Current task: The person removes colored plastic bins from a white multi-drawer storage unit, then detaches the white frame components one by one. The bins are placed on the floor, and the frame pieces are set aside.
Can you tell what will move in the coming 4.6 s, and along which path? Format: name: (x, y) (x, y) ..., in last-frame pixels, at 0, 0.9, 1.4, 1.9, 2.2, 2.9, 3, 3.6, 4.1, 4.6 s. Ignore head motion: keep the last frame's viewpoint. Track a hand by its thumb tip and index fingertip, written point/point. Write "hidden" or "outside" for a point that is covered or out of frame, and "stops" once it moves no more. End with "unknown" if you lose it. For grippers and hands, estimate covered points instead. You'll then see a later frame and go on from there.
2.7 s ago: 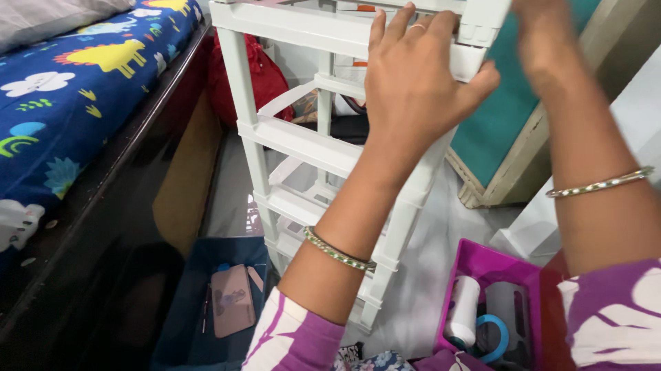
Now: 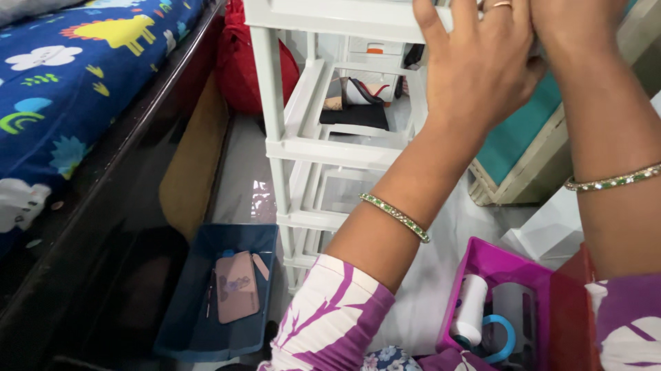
white plastic multi-tier frame: (336, 165) hidden hidden (391, 194) stops
white plastic top panel: hidden hidden hidden hidden (596, 79) (613, 233) (598, 251) (541, 301) (504, 310) (465, 330)
white plastic leg post: hidden hidden hidden hidden hidden hidden hidden hidden (588, 280) (548, 304)
white plastic leg post: hidden hidden hidden hidden hidden (452, 324) (441, 342) outside outside outside

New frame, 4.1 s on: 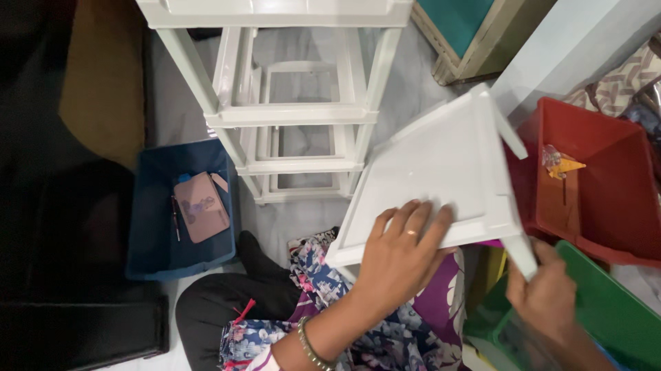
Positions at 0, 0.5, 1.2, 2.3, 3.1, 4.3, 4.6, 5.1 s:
white plastic top panel: (434, 180) (395, 206) (376, 215) (366, 199) (369, 200) (357, 203) (347, 201) (355, 200)
white plastic leg post: (521, 256) (469, 237) (404, 210) (410, 216) hidden (371, 203) stops
white plastic leg post: (509, 134) (469, 164) (456, 177) (428, 161) (433, 174) (418, 164) (418, 171) (400, 210)
white plastic leg post: (349, 273) (354, 293) (362, 325) (346, 310) (329, 314) (324, 325) stops
left hand: (447, 249)/(444, 207) (424, 231)/(448, 184) (407, 202)/(421, 179) (350, 179)/(355, 157) (341, 203)/(352, 176) (328, 222)/(325, 205) (321, 221)/(317, 203) (327, 227)/(330, 205)
right hand: (514, 259)/(529, 245) (483, 259)/(493, 234) (424, 221)/(434, 191) (415, 198)/(420, 186) (402, 206)/(409, 189) (408, 169)/(412, 153) (414, 180)/(405, 160) (411, 181)/(414, 176)

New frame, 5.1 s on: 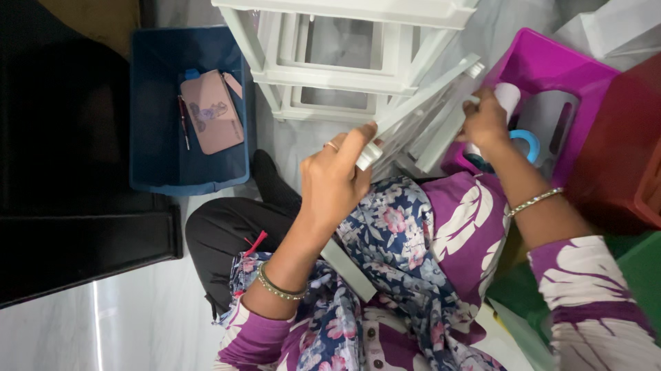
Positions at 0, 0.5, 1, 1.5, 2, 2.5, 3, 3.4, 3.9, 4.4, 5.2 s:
white plastic top panel: (408, 124) (424, 116) (413, 130) (405, 122) (436, 108) (430, 118) (422, 122) (458, 113) (463, 123) (404, 145) (410, 143)
white plastic leg post: (442, 139) (427, 147) hidden hidden hidden hidden hidden hidden hidden hidden hidden
white plastic leg post: hidden hidden hidden hidden (472, 117) (455, 156) hidden hidden hidden hidden hidden
white plastic leg post: (348, 270) (344, 278) (339, 289) (342, 293) (375, 272) (355, 282) (327, 277) (341, 255) (350, 258) hidden hidden
left hand: (364, 155)/(374, 128) (366, 183)/(374, 152) (370, 210)/(375, 180) (361, 205)/(352, 191) (382, 194)/(382, 184) (374, 197)/(372, 199) (372, 194)/(363, 200) (403, 182)/(411, 167) (399, 176)/(415, 155) (344, 189)/(345, 171) (340, 182)/(344, 167)
right hand: (465, 104)/(469, 98) (448, 122)/(455, 108) (400, 142)/(397, 127) (406, 136)/(405, 123) (468, 140)/(456, 105) (434, 113)/(442, 98) (404, 111)/(411, 91) (383, 127)/(393, 104) (320, 210)/(325, 184) (308, 242)/(309, 221) (411, 110)/(429, 90)

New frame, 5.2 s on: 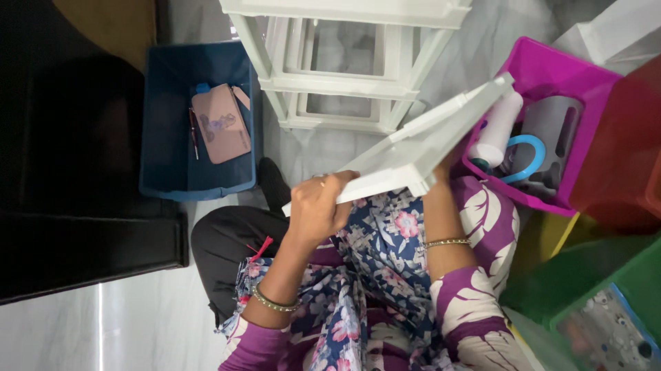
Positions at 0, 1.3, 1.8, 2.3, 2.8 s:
white plastic top panel: (418, 149) (555, 84) (532, 107) (533, 106) (554, 99)
left hand: (348, 189)/(352, 174) (518, 159)/(515, 149) (509, 189)/(532, 170) (496, 181)/(520, 158) (451, 166)/(481, 128)
right hand: (418, 118)/(435, 98) (540, 155)/(567, 143) (526, 146)/(567, 143) (540, 153)/(556, 148) (491, 131)/(488, 115)

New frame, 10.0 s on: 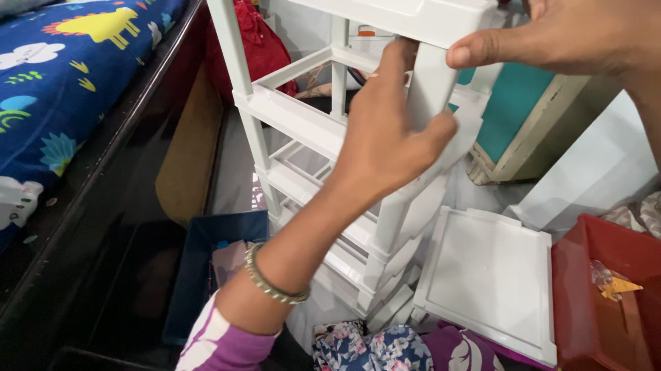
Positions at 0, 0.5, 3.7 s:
left hand: (445, 109)/(411, 34) (451, 76)/(407, 76) (476, 71)/(458, 68)
right hand: (458, 66)/(465, 17) (455, 66)/(396, 32) unknown

